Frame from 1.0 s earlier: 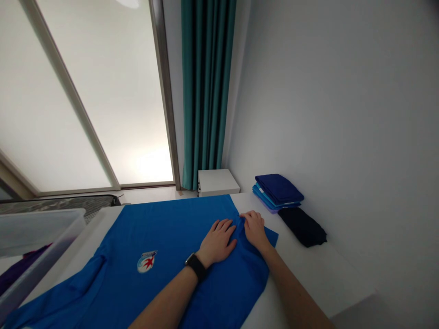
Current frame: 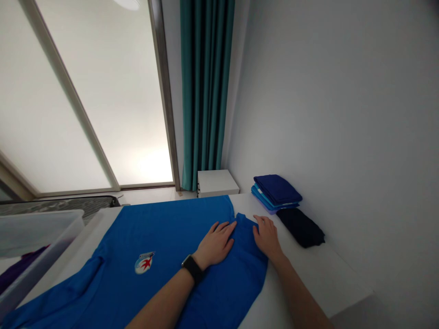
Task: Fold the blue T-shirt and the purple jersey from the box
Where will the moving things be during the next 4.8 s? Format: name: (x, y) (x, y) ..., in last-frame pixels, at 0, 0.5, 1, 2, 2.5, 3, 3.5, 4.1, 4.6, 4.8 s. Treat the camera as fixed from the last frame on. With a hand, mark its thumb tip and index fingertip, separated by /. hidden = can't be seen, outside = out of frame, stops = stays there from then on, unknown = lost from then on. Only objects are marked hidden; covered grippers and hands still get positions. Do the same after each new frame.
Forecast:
left hand: (233, 241)/(238, 225) (239, 242)/(239, 227) (253, 274)/(247, 236) (219, 218)/(221, 218) (217, 220)/(215, 208) (219, 226)/(217, 208) (206, 226)/(207, 211) (203, 237)/(208, 223) stops
right hand: (256, 225)/(253, 217) (260, 243)/(260, 229) (263, 242)/(266, 229) (221, 266)/(210, 250) (244, 265)/(245, 257) (257, 287)/(247, 265) (246, 292)/(232, 285) (231, 218)/(225, 217) (237, 218)/(233, 218) (238, 223)/(227, 213)

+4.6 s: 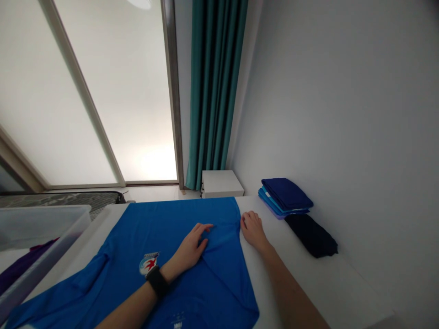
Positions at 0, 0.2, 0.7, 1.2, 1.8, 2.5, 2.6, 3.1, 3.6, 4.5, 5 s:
left hand: (207, 239)/(215, 227) (208, 240)/(215, 228) (207, 241)/(215, 230) (207, 238)/(212, 230) (211, 241)/(214, 228) (211, 244)/(215, 231) (211, 244)/(215, 231) (210, 240)/(214, 228) (210, 240)/(214, 229) (147, 215)/(140, 207) (175, 216)/(175, 208)
right hand: (244, 221)/(240, 221) (245, 226)/(234, 216) (246, 224)/(238, 221) (238, 205)/(240, 203) (234, 200)/(237, 199) (236, 199)/(232, 196) (233, 201)/(232, 196) (239, 207)/(237, 200) (238, 220)/(237, 213) (237, 225)/(237, 217) (250, 219)/(241, 216)

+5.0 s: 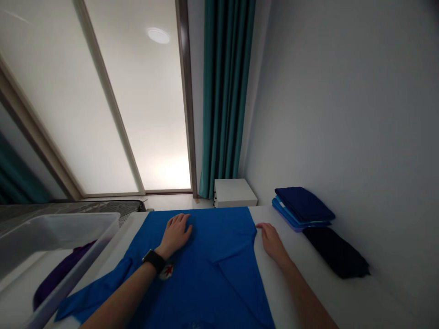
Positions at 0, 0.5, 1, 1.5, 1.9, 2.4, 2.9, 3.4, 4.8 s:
left hand: (190, 224)/(189, 216) (238, 230)/(239, 225) (241, 226)/(242, 224) (238, 224)/(239, 217) (235, 228)/(236, 219) (234, 228)/(237, 216) (225, 236)/(229, 223) (215, 244)/(225, 236) (241, 233)/(243, 232)
right hand: (264, 230)/(255, 227) (258, 238)/(250, 231) (261, 236)/(250, 229) (258, 229)/(253, 224) (255, 231)/(250, 228) (254, 230)/(251, 229) (245, 231)/(242, 228) (247, 230)/(243, 229) (263, 232)/(253, 225)

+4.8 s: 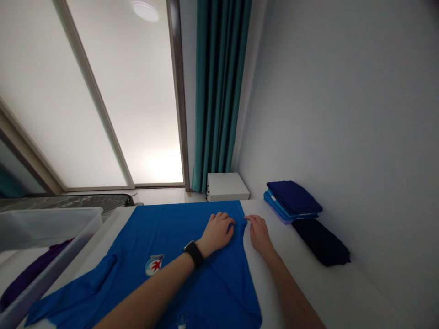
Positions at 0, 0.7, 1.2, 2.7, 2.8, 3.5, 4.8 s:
left hand: (232, 226)/(234, 226) (243, 224)/(241, 227) (243, 221)/(240, 223) (228, 215)/(226, 207) (226, 217)/(223, 205) (209, 236)/(216, 222) (224, 216)/(224, 218)
right hand: (253, 225)/(244, 218) (252, 226)/(242, 218) (248, 226)/(242, 222) (247, 228)/(238, 226) (244, 228)/(238, 226) (231, 242)/(239, 225) unknown

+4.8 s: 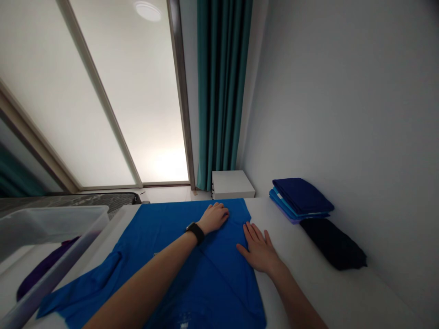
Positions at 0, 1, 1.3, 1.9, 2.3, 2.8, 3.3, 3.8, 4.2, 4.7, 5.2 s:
left hand: (227, 215)/(228, 216) (221, 238)/(226, 224) (211, 249)/(214, 229) (231, 264)/(235, 240) (231, 264)/(234, 240) (228, 264)/(233, 240) (233, 282)/(239, 263) (235, 294)/(231, 293) (232, 276)/(240, 266) (230, 270)/(234, 245) (220, 254)/(223, 234)

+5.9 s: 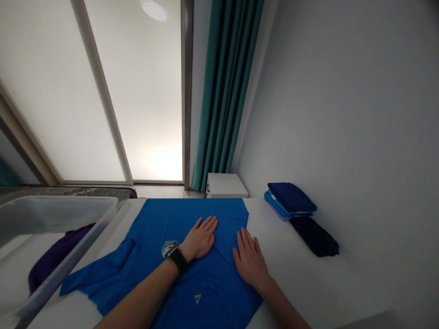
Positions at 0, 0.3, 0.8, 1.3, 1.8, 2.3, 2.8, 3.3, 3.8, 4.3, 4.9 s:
left hand: (214, 235)/(220, 221) (215, 236)/(220, 222) (216, 236)/(217, 222) (170, 259)/(176, 237) (170, 267)/(177, 243) (182, 305)/(191, 264) (128, 262)/(140, 252) (89, 266)/(104, 259) (74, 267)/(92, 257) (72, 269)/(88, 259) (99, 272)/(110, 262)
right hand: (234, 248)/(238, 232) (229, 229)/(229, 216) (225, 229)/(227, 216) (224, 230)/(228, 217) (191, 265)/(200, 241) (199, 271)/(202, 245) (201, 274)/(202, 250) (145, 276)/(129, 277) (114, 264)/(113, 266) (116, 262)/(114, 266) (144, 232)/(141, 236)

